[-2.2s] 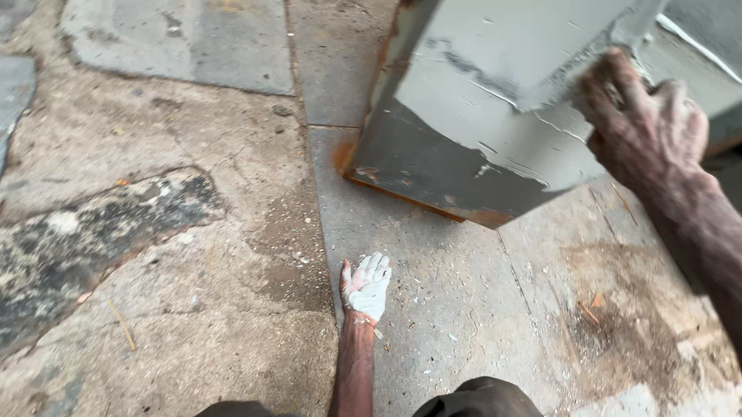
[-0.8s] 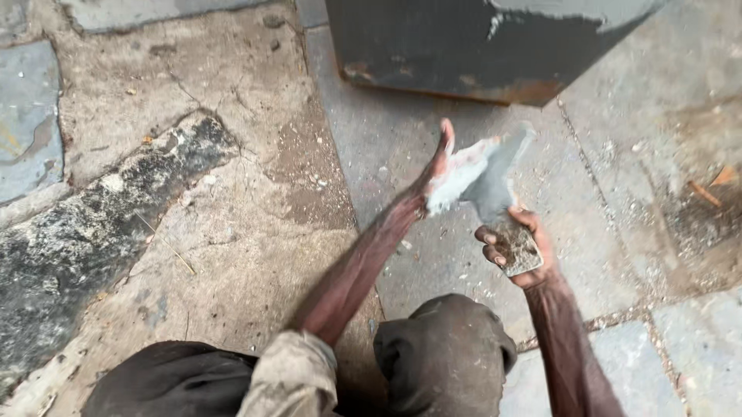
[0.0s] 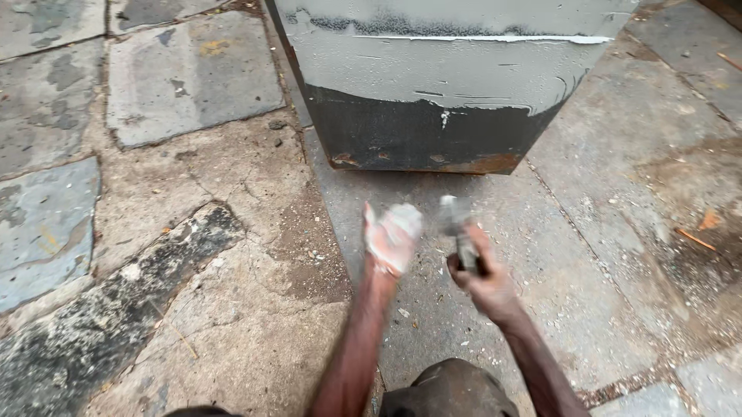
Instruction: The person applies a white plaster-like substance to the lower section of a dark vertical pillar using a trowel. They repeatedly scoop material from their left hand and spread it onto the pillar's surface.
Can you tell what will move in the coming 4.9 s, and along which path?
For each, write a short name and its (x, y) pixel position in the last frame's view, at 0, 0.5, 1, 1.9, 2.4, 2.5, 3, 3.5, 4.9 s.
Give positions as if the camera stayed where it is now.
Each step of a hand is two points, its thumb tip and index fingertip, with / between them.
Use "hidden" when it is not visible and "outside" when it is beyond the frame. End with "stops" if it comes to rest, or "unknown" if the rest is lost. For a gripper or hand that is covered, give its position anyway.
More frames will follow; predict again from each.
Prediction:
wide T-shaped putty trowel: (459, 232) (424, 278) (408, 268) (355, 87) (391, 91) (421, 94) (541, 111) (540, 198) (392, 148)
left hand: (365, 206)/(398, 208) (321, 232)/(368, 208) (311, 228)/(352, 208) (347, 252)/(378, 239) (349, 260)/(376, 252) (346, 263)/(374, 254) (367, 267)/(390, 267) (412, 206)/(423, 208) (312, 240)/(343, 229)
right hand: (458, 276)/(463, 229) (436, 315)/(425, 279) (439, 326)/(411, 276) (387, 108)/(360, 92) (414, 111)/(395, 102) (442, 119)/(426, 108) (556, 151)/(545, 132) (534, 230)/(538, 203) (406, 193)/(393, 151)

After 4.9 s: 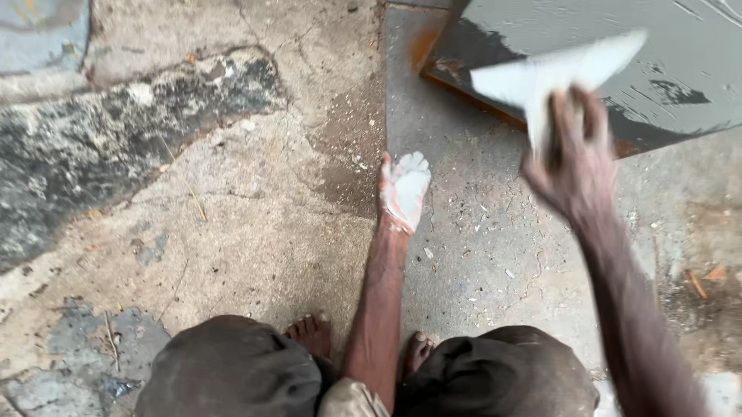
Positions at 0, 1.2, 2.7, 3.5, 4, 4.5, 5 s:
wide T-shaped putty trowel: (559, 88) (649, 69) (470, 217) (611, 184) outside outside (725, 28)
left hand: (381, 153)/(409, 153) (395, 179)/(418, 180) (406, 154)/(451, 137) (385, 153)/(433, 138) (381, 165)/(422, 150) (380, 170)/(420, 156) (378, 172)/(418, 163)
right hand: (536, 150)/(561, 93) (649, 117)/(645, 87) (471, 267)/(475, 221) (611, 216)/(590, 183) (581, 21)/outside (586, 8)/outside (701, 107)/(683, 58)

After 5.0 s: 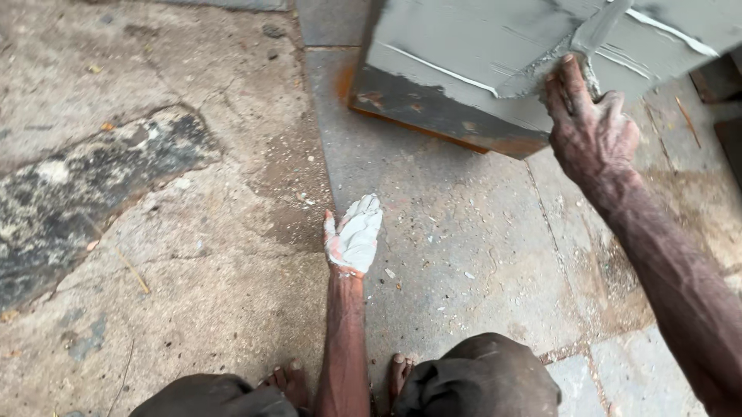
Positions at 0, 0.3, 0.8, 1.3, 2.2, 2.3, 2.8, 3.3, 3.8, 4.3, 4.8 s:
wide T-shaped putty trowel: (570, 58) (660, 95) (552, 238) (419, 243) (451, 13) (463, 25) (477, 21) (595, 87) (632, 209) (435, 242) (465, 256)
left hand: (325, 212)/(361, 197) (340, 211)/(375, 200) (412, 199)/(465, 199) (334, 199)/(375, 176) (319, 211)/(353, 193) (319, 211)/(352, 194) (318, 213)/(354, 200) (334, 217)/(365, 209) (415, 194)/(467, 191) (399, 192)/(422, 177) (451, 181)/(479, 202)
right hand: (572, 118)/(549, 83) (649, 155)/(639, 108) (568, 269)/(531, 233) (432, 287)/(427, 249) (470, 75)/(446, 22) (480, 86)/(459, 36) (499, 77)/(472, 33) (590, 138)/(581, 97) (623, 238)/(620, 205) (443, 291)/(443, 244) (488, 276)/(462, 253)

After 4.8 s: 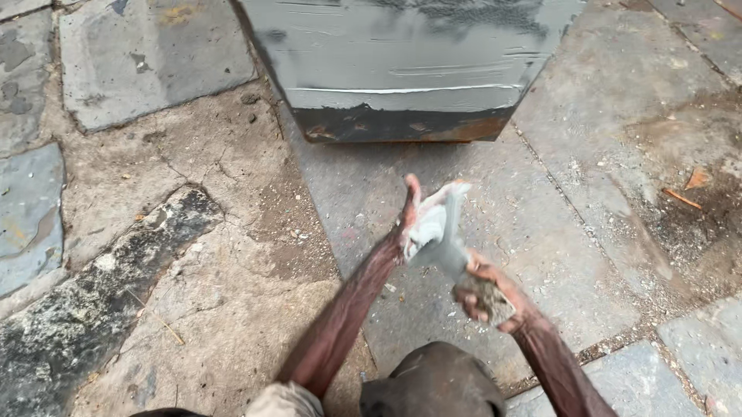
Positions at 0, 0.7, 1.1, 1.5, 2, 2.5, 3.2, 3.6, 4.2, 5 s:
wide T-shaped putty trowel: (450, 249) (444, 278) (443, 275) (430, 218) (397, 260) (426, 236) (368, 87) (370, 91) (477, 103) (530, 155)
left hand: (413, 178)/(461, 188) (436, 206)/(438, 172) (374, 179)/(429, 181) (324, 213)/(350, 222) (297, 229)/(334, 203) (290, 215)/(333, 193) (326, 242)/(358, 226) (332, 240)/(362, 226) (334, 251)/(360, 243) (370, 215)/(390, 217)
right hand: (472, 266)/(451, 246) (489, 284)/(439, 287) (482, 273)/(433, 288) (425, 259)/(421, 221) (416, 295)/(403, 254) (429, 264)/(427, 238) (406, 111)/(370, 102) (407, 113)/(368, 98) (499, 134)/(479, 124) (520, 202)/(534, 167)

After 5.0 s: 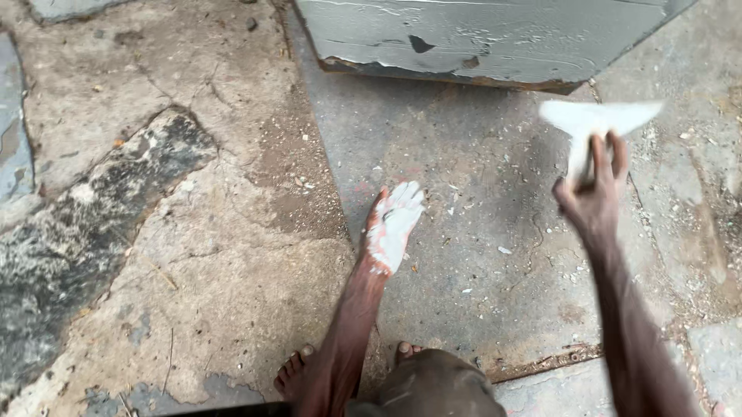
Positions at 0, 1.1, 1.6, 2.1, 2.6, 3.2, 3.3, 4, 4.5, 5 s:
wide T-shaped putty trowel: (595, 125) (396, 262) (401, 50) (391, 34) (463, 43) (577, 76) (590, 82) (523, 208) (428, 251) (446, 269)
left hand: (384, 187)/(405, 183) (291, 161)/(372, 140) (291, 196)/(334, 179) (308, 195)/(346, 181) (315, 200)/(349, 190) (323, 203)/(352, 199) (323, 204)/(351, 200) (391, 177)/(440, 175) (331, 184)/(381, 154) (442, 198)/(471, 210)
right hand: (564, 182)/(596, 142) (415, 302)/(405, 257) (436, 88)/(406, 64) (441, 68)/(392, 41) (505, 80)/(472, 62) (598, 119)/(581, 104) (610, 120)/(591, 104) (550, 260)/(510, 218) (439, 290)/(436, 241) (504, 286)/(448, 286)

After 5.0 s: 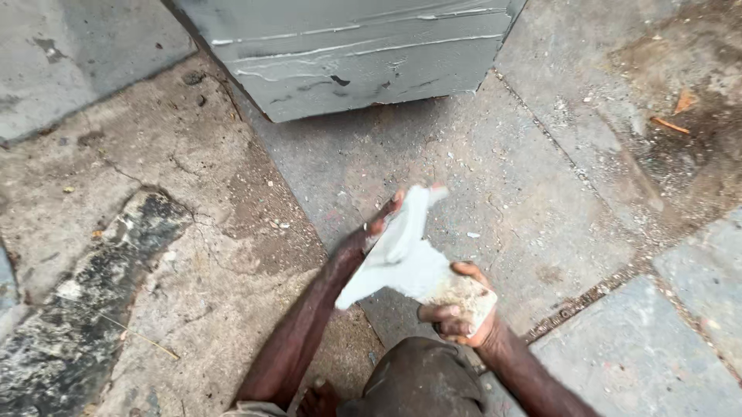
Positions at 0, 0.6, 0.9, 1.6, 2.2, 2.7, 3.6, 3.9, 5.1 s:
wide T-shaped putty trowel: (408, 264) (466, 52) (467, 111) (457, 119) (355, 118) (352, 132) (269, 250) (326, 248) (267, 68)
left hand: (388, 205)/(422, 209) (354, 228)/(363, 227) (355, 232)/(365, 231) (337, 238)/(358, 230) (282, 245)/(307, 234) (263, 265)/(284, 242) (241, 233)/(271, 210) (219, 256)/(252, 201) (273, 258)/(305, 223)
right hand: (460, 263)/(414, 277) (465, 100)/(479, 61) (455, 151)/(473, 114) (448, 139)/(471, 115) (331, 118)/(377, 116) (334, 174)/(362, 143) (305, 285)/(269, 250) (360, 288)/(331, 254) (323, 109)/(267, 82)

